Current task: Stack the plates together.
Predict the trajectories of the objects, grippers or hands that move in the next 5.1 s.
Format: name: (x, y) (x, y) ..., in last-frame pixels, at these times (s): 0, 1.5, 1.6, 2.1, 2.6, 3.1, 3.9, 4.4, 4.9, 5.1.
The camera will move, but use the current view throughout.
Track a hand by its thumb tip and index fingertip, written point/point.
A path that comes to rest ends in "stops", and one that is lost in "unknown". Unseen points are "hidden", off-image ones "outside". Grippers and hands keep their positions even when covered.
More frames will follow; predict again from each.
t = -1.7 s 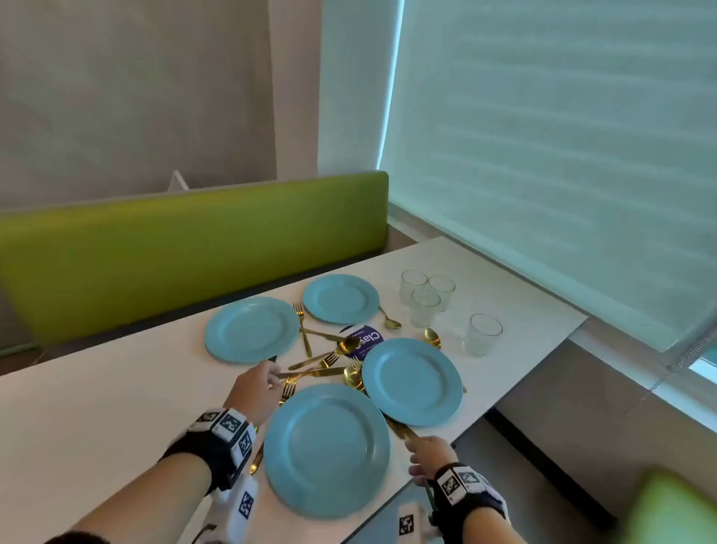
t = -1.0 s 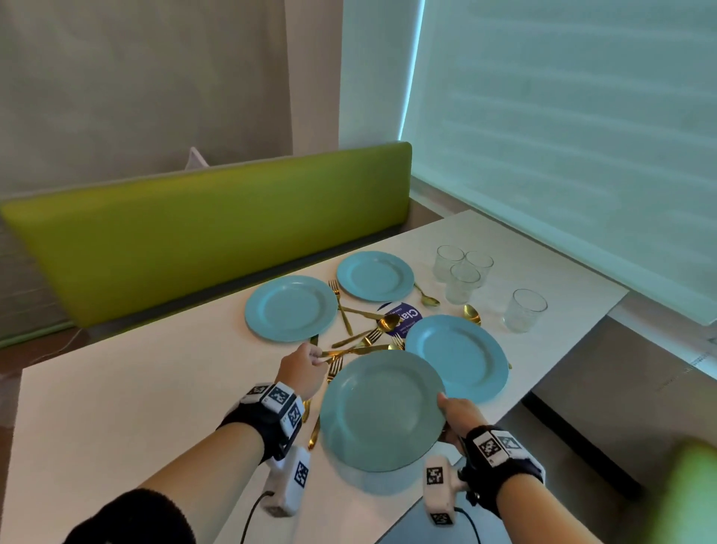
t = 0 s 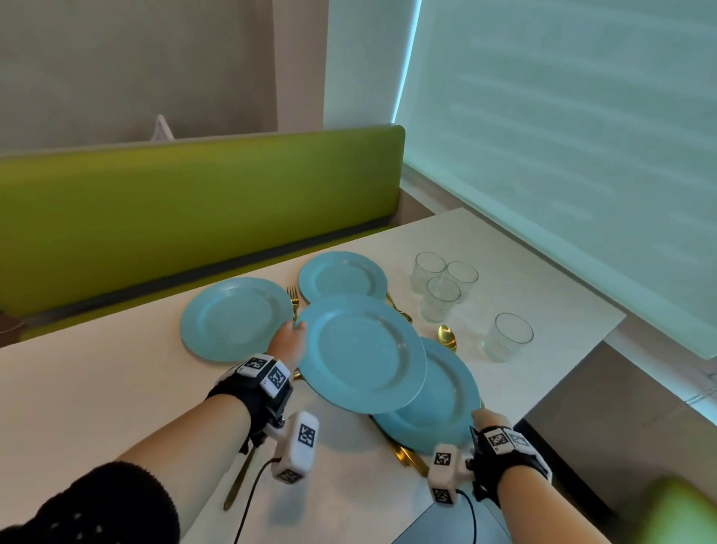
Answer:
light blue plate: (361, 353) (312, 349) (304, 340) (313, 322) (277, 302) (262, 304) (261, 307) (264, 306) (257, 336) (223, 370)
light blue plate: (437, 398) (299, 354) (292, 343) (304, 320) hidden hidden hidden hidden hidden hidden
light blue plate: (236, 320) (236, 320) (236, 320) (234, 320) (200, 312) (260, 314) hidden hidden hidden hidden
light blue plate: (342, 277) (342, 277) (342, 277) (342, 277) (342, 277) (342, 277) (346, 280) (343, 273) (276, 338) (230, 369)
left hand: (302, 323)/(306, 329) (255, 325)/(248, 325) (235, 321)/(229, 326) (206, 334)/(204, 349) (185, 324)/(186, 324) (181, 310)/(194, 311) (192, 291)/(207, 305) (188, 291)/(209, 300) (162, 314)/(189, 325) (121, 354)/(133, 366)
right hand: (463, 422)/(469, 420) (372, 332)/(363, 341) (361, 320)/(354, 326) (361, 294)/(351, 305) (327, 276)/(315, 281) (319, 275)/(312, 281) (368, 296)/(372, 296) (364, 285)/(363, 293) (319, 309)/(319, 320) (286, 344)/(288, 350)

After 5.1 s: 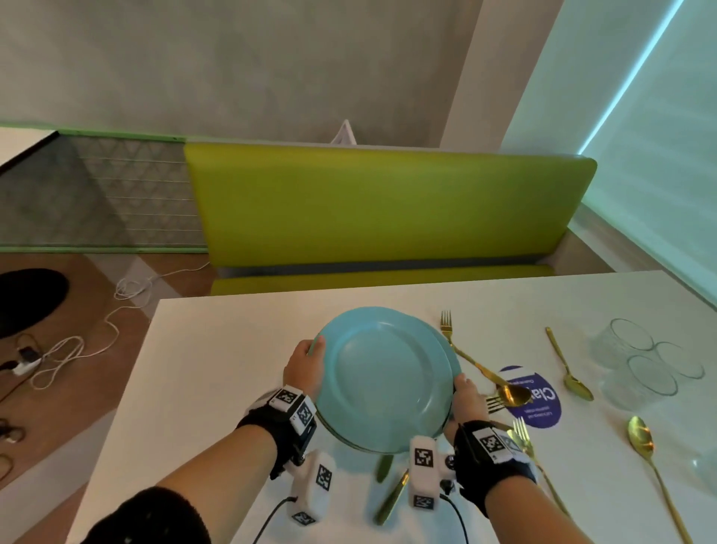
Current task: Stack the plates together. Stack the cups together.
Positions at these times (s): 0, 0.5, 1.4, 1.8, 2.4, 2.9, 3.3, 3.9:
light blue plate: (382, 377) (301, 411) (256, 379) (248, 367) (236, 350) stops
clear drinking glass: (707, 468) (707, 468) (707, 468) (707, 468) (707, 468) (707, 468) (707, 468) outside
left hand: (321, 337)/(323, 350) (233, 377)/(229, 385) (170, 338)/(174, 367) unknown
right hand: (455, 377)/(449, 381) (360, 393)/(353, 411) (304, 353)/(288, 373) unknown

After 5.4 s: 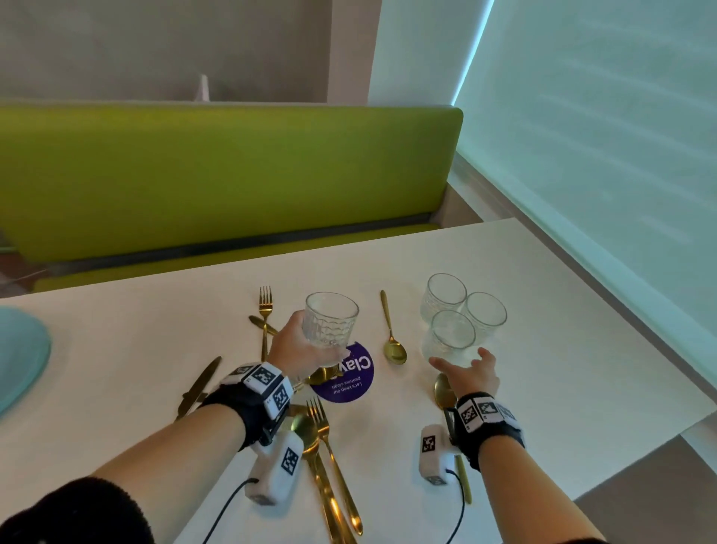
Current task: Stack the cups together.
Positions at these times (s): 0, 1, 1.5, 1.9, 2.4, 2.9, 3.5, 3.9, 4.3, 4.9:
clear drinking glass: (329, 321) (221, 364) outside outside outside outside stops
clear drinking glass: (449, 337) (366, 343) (47, 469) outside outside outside outside stops
left hand: (350, 350)/(322, 316) (241, 394)/(214, 355) outside outside outside outside outside outside (238, 342)/(239, 315) (433, 318)/(408, 294)
right hand: (432, 356)/(477, 349) (340, 360)/(384, 336) (15, 509)/(94, 441) outside outside outside outside (62, 451)/(140, 371) (362, 380)/(385, 363) (524, 383)/(531, 378)

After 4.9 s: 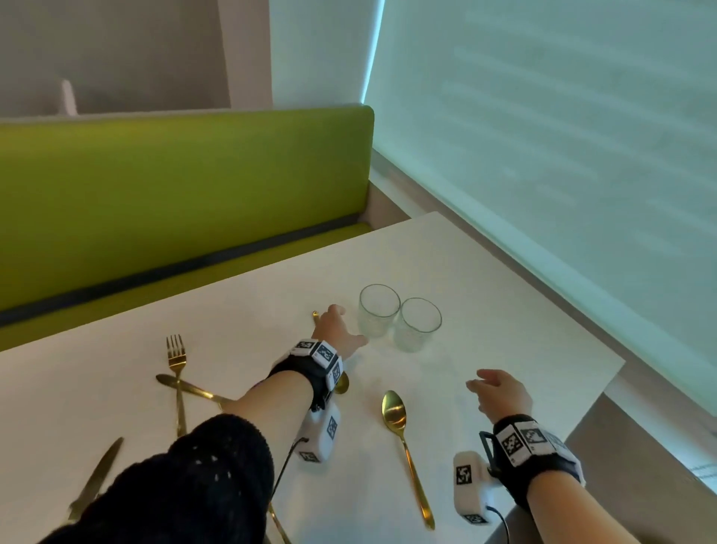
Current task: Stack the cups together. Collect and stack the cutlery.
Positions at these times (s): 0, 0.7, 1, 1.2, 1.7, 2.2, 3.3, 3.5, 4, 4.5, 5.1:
clear drinking glass: (378, 310) (371, 305) (342, 295) (323, 298) (287, 327) outside outside outside outside outside outside
clear drinking glass: (417, 323) (417, 323) (418, 322) (418, 319) (425, 330) (162, 531) outside outside outside outside outside
left hand: (370, 336)/(341, 313) (386, 323)/(358, 299) (358, 312)/(329, 288) (341, 314)/(311, 292) (306, 353)/(272, 320) outside outside outside outside unknown
right hand: (467, 384)/(473, 376) (425, 363)/(445, 347) (397, 344)/(433, 325) (396, 336)/(434, 319) (401, 348)/(437, 329) outside/(211, 495) outside outside outside outside outside

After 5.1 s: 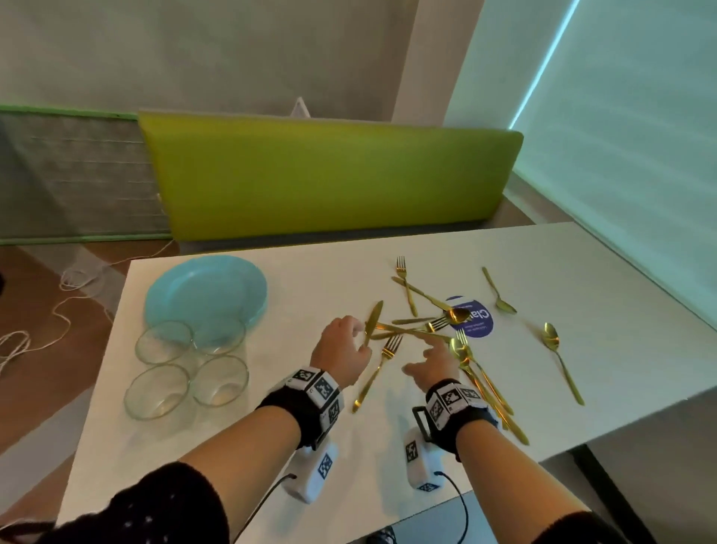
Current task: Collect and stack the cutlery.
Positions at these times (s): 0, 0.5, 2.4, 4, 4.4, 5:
gold fork: (378, 369) (391, 353) (363, 305) (338, 289) (353, 290) (398, 315)
gold fork: (414, 330) (414, 330) (417, 335) (337, 292) (353, 293) (397, 317)
gold fork: (407, 286) (407, 286) (407, 286) (405, 283) (390, 277) (401, 320)
left hand: (364, 342)/(360, 323) (382, 360)/(374, 354) (369, 306)/(370, 315) (339, 288)/(348, 293) (358, 287)/(363, 296) (403, 310)/(408, 317)
right hand: (403, 367)/(422, 340) (476, 341)/(479, 333) (412, 337)/(408, 338) (406, 291)/(407, 294) (399, 288)/(400, 285) (403, 333)/(405, 342)

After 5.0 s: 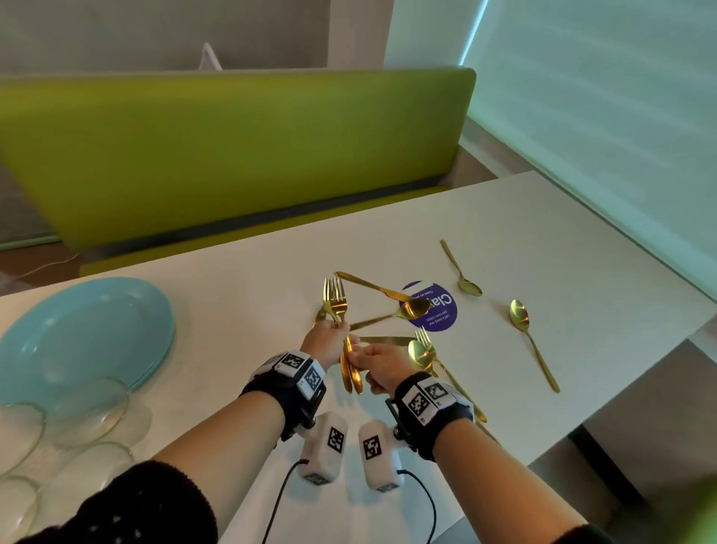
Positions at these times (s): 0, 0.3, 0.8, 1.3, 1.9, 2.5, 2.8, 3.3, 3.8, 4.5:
gold fork: (339, 331) (356, 335) (370, 340) (367, 334) (366, 338) (363, 347) (357, 345) (360, 351) (356, 341) (337, 338)
gold fork: (341, 331) (357, 335) (371, 340) (368, 334) (367, 338) (363, 347) (357, 345) (360, 351) (356, 341) (337, 338)
gold fork: (346, 333) (362, 339) (370, 339) (367, 334) (367, 338) (364, 348) (357, 345) (361, 351) (356, 342) (337, 337)
gold fork: (446, 372) (446, 372) (447, 370) (448, 363) (379, 341) (368, 350) (361, 348) (365, 354) (360, 344) (339, 335)
gold spoon: (431, 369) (431, 369) (431, 369) (431, 369) (431, 369) (431, 369) (431, 369) (440, 389) (378, 343) (346, 331)
left hand: (347, 322)/(354, 330) (362, 328)/(369, 337) (370, 331)/(384, 338) (370, 327)/(380, 336) (371, 330)/(380, 338) (366, 337)/(376, 346) (356, 337)/(367, 345) (363, 343)/(372, 351) (362, 333)/(368, 340) (347, 324)/(353, 331)
right hand: (349, 351)/(352, 364) (374, 355)/(383, 367) (454, 370)/(458, 373) (455, 365)/(458, 371) (375, 337)/(373, 345) (376, 348)/(378, 355) (445, 377)/(444, 376) (442, 395)/(444, 398) (375, 345)/(372, 353) (349, 336)/(353, 341)

